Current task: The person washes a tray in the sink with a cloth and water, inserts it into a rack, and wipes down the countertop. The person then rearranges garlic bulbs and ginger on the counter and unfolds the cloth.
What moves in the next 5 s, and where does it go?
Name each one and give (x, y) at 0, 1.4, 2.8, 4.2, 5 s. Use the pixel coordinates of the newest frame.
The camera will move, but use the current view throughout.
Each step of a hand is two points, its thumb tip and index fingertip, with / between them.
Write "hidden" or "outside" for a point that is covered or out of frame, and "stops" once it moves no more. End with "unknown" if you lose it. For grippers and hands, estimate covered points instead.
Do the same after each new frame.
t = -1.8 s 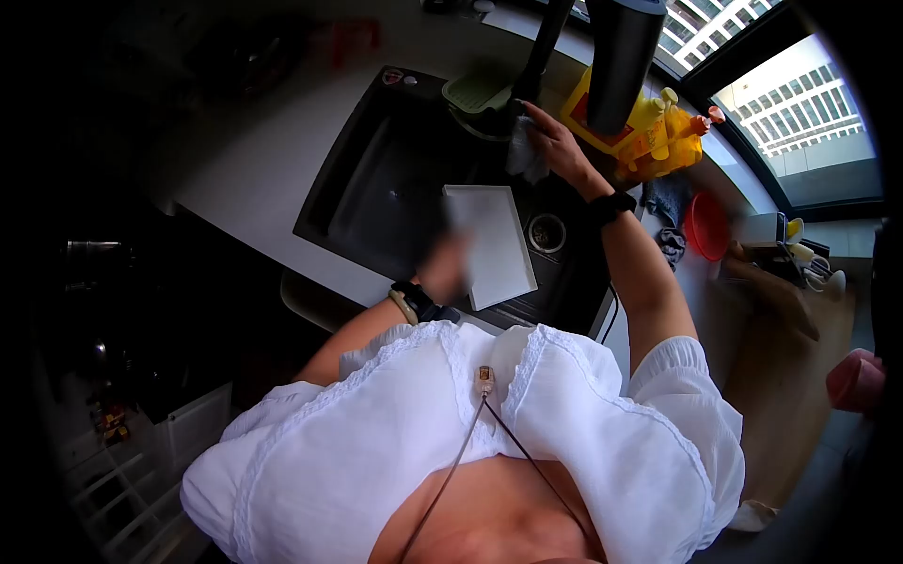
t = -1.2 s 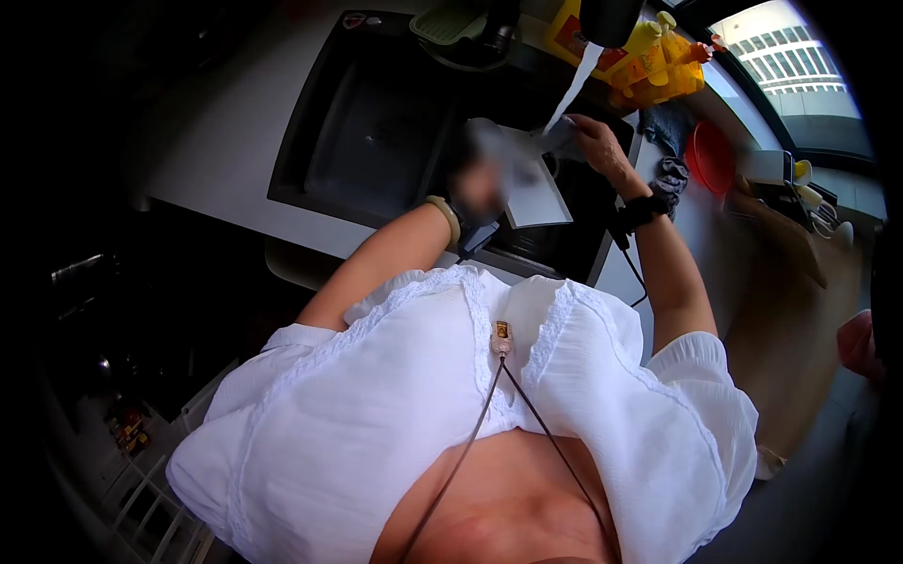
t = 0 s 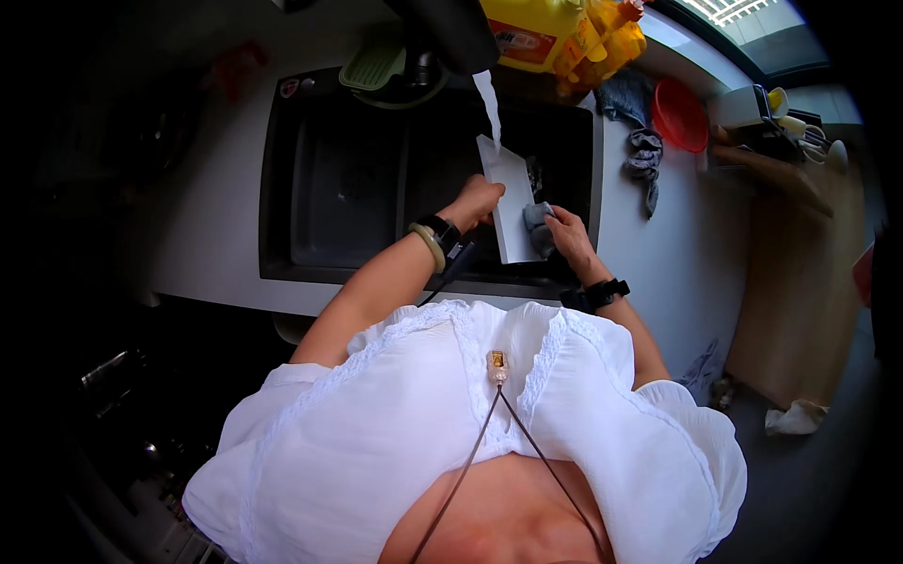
white rectangular tray: (509, 202) (507, 139) (487, 165) (479, 188) (503, 166)
small gray scrubbing cloth: (538, 226) (545, 193) (481, 184) (490, 182) (504, 184)
left hand: (503, 190)/(501, 189) (493, 163)/(500, 153) (464, 187)/(468, 163) (452, 210)/(461, 184) (485, 170)/(493, 155)
right hand: (545, 215)/(542, 209) (547, 197)/(545, 193) (489, 197)/(494, 179) (482, 205)/(476, 185) (500, 191)/(499, 184)

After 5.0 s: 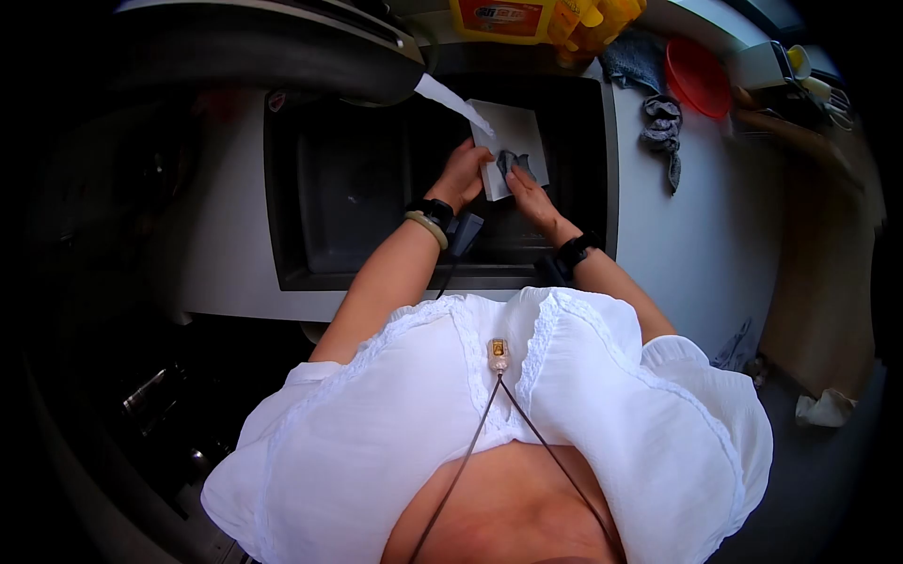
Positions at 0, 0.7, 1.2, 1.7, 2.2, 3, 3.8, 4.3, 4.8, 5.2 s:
white rectangular tray: (508, 147) (514, 156) (511, 157) (514, 160) (519, 156) (516, 160) (517, 159) (516, 162) (523, 157) (501, 171)
small gray scrubbing cloth: (512, 165) (502, 178) (518, 129) (513, 128) (503, 131) (536, 172) (529, 133) (517, 181) (552, 163) (533, 162)
left hand: (490, 154)/(497, 136) (477, 134)/(498, 143) (484, 127)/(500, 130) (486, 134)/(502, 135) (480, 129)/(497, 131) (489, 131)/(503, 133) (495, 134)/(507, 138) (476, 137)/(490, 137) (508, 149)/(518, 129) (507, 174)/(524, 168)
right hand: (508, 173)/(508, 165) (486, 178)/(494, 174) (509, 129)/(505, 130) (503, 139)/(501, 134) (496, 144)/(489, 140) (522, 162)/(521, 167) (516, 135)/(514, 138) (511, 203)/(505, 191) (553, 164)/(553, 158) (544, 182)/(539, 162)

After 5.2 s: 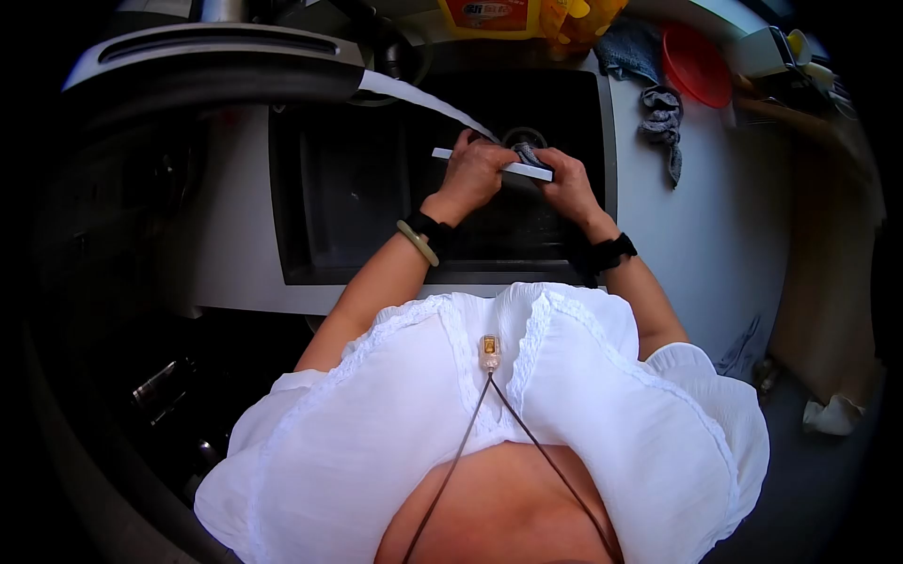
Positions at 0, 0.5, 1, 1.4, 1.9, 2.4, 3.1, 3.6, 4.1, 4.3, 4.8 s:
white rectangular tray: (494, 164) (475, 180) (508, 181) (497, 179) (480, 172) (468, 172) (473, 166) (468, 166) (472, 151) (489, 163) (490, 171)
small gray scrubbing cloth: (526, 154) (497, 189) (471, 148) (463, 155) (515, 148) (503, 149) (506, 157) (506, 161) (476, 183) (528, 157) (481, 144)
left hand: (500, 166)/(517, 160) (488, 170)/(487, 156) (490, 172)/(491, 150) (487, 186)/(488, 154) (470, 200)/(473, 162) (454, 194)/(453, 158) (452, 164)/(454, 150) (455, 169)/(454, 151) (445, 153)/(455, 145) (468, 153)/(479, 145) (482, 172)/(487, 149)
right hand: (537, 174)/(532, 153) (505, 218)/(500, 190) (480, 161)/(477, 131) (462, 192)/(457, 155) (510, 150)/(515, 134) (496, 156)/(500, 133) (500, 176)/(491, 155) (510, 165)/(502, 151) (480, 218)/(463, 193) (517, 165)/(523, 144) (488, 152)/(481, 127)

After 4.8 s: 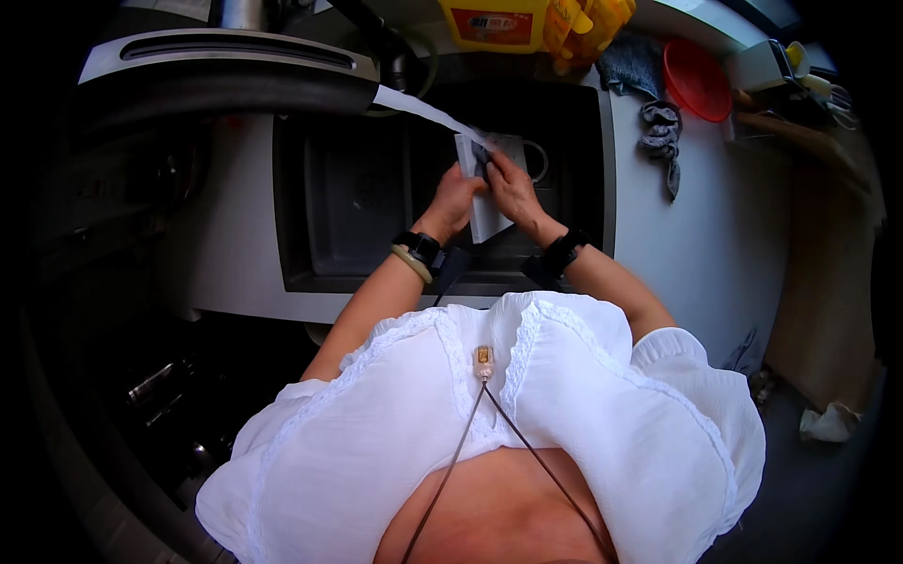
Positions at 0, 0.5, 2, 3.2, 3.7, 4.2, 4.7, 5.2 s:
white rectangular tray: (492, 183) (482, 191) (455, 202) (461, 193) (514, 185) (521, 194) (498, 204) (494, 188)
small gray scrubbing cloth: (484, 157) (530, 159) (512, 87) (377, 159) stops
left hand: (485, 184)/(489, 162) (474, 191)/(478, 173) (445, 204)/(446, 189) (451, 190)/(455, 176) (458, 186)/(436, 160) (460, 182)/(456, 186) (460, 188)/(465, 191) (456, 186)/(469, 189)
right hand: (490, 164)/(484, 140) (538, 153)/(526, 134) (503, 72)/(502, 66) (507, 228)/(493, 192) (571, 197)/(568, 183) (597, 175)/(614, 162) (551, 175)/(574, 143) (607, 155)/(620, 136)

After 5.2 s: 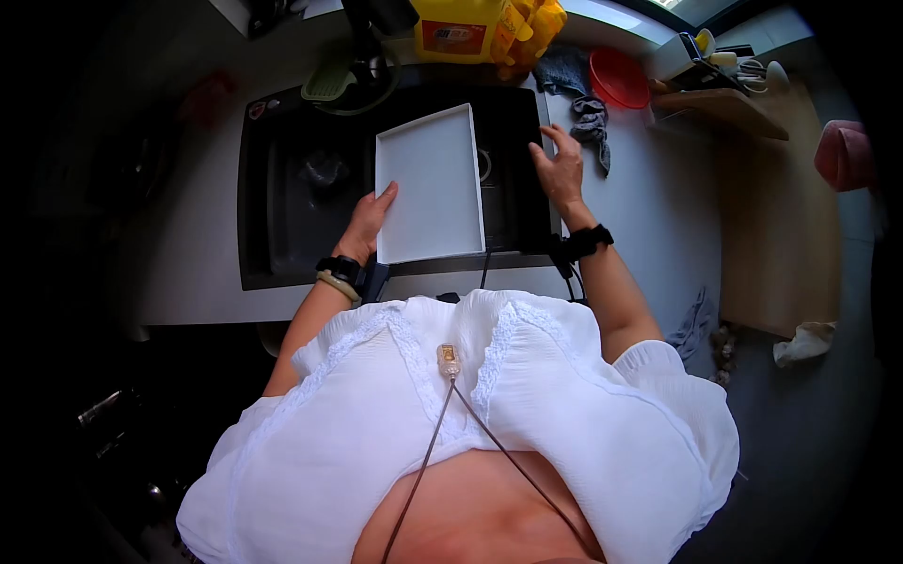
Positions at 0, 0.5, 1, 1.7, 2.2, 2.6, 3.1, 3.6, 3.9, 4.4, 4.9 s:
white rectangular tray: (430, 186) (434, 177) (422, 179) (407, 173) (401, 165) (405, 144) (405, 148) (397, 147) (387, 148) stops
gray fluffy towel: (591, 125) (587, 118) (428, 130) (394, 147) (422, 125) (435, 184) (377, 145) (394, 195) (438, 187) (445, 107) (403, 217)
left hand: (395, 183)/(407, 190) (404, 181)/(404, 174) (395, 202)/(402, 163) (380, 210)/(388, 160) (377, 215)/(382, 157) (382, 176)/(383, 178) (363, 159)/(378, 138) (338, 154)/(367, 136) (333, 157)/(361, 139) (329, 148)/(354, 144) (343, 180)/(332, 152)
right hand: (534, 145)/(544, 128) (578, 112)/(592, 103) (426, 170)/(412, 133) (402, 145)/(374, 111) (424, 119)/(413, 88) (437, 198)/(430, 166) (374, 154)/(361, 123) (405, 223)/(374, 204) (452, 205)/(433, 199) (460, 125)/(438, 115) (405, 232)/(391, 219)

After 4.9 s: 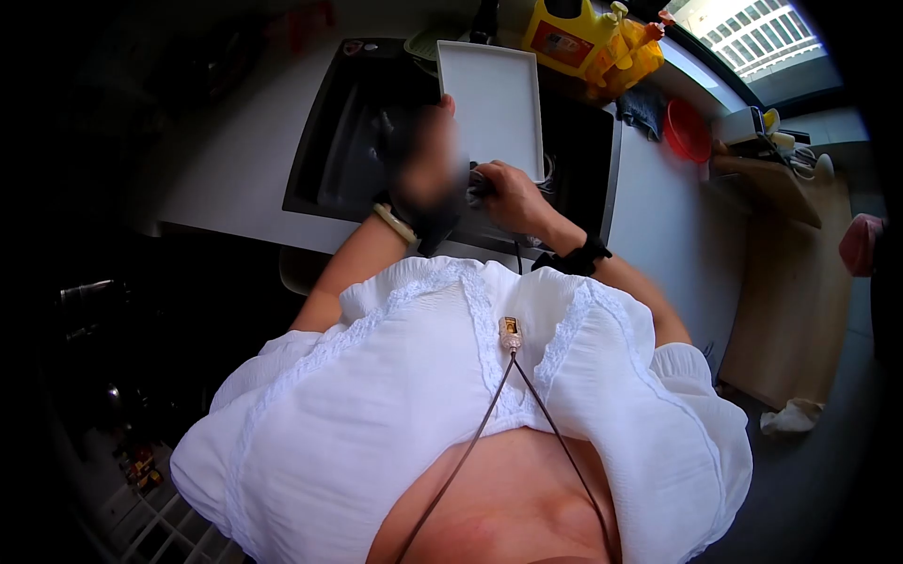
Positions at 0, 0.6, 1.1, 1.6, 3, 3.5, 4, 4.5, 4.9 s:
white rectangular tray: (492, 118) (497, 122) (531, 158) (526, 156) (493, 111) (505, 130) (509, 154) (512, 137) (525, 159)
gray fluffy towel: (481, 185) (567, 165) (599, 163) (564, 147) (504, 130) (511, 123) (518, 127) (584, 85) (557, 84)
left hand: (443, 130)/(437, 103) (457, 142)/(461, 114) (486, 150)/(500, 150) (494, 179)/(497, 198) (440, 86)/(454, 84) (477, 112)/(478, 98) (487, 116)/(489, 102) (465, 100)/(464, 106) (514, 119)/(498, 101)
right hand: (484, 196)/(474, 181) (581, 175)/(572, 154) (608, 175)/(607, 151) (586, 133)/(580, 113) (485, 167)/(475, 126) (483, 152)/(471, 114) (502, 82)/(486, 47) (581, 95)/(576, 85) (556, 106)/(552, 82)

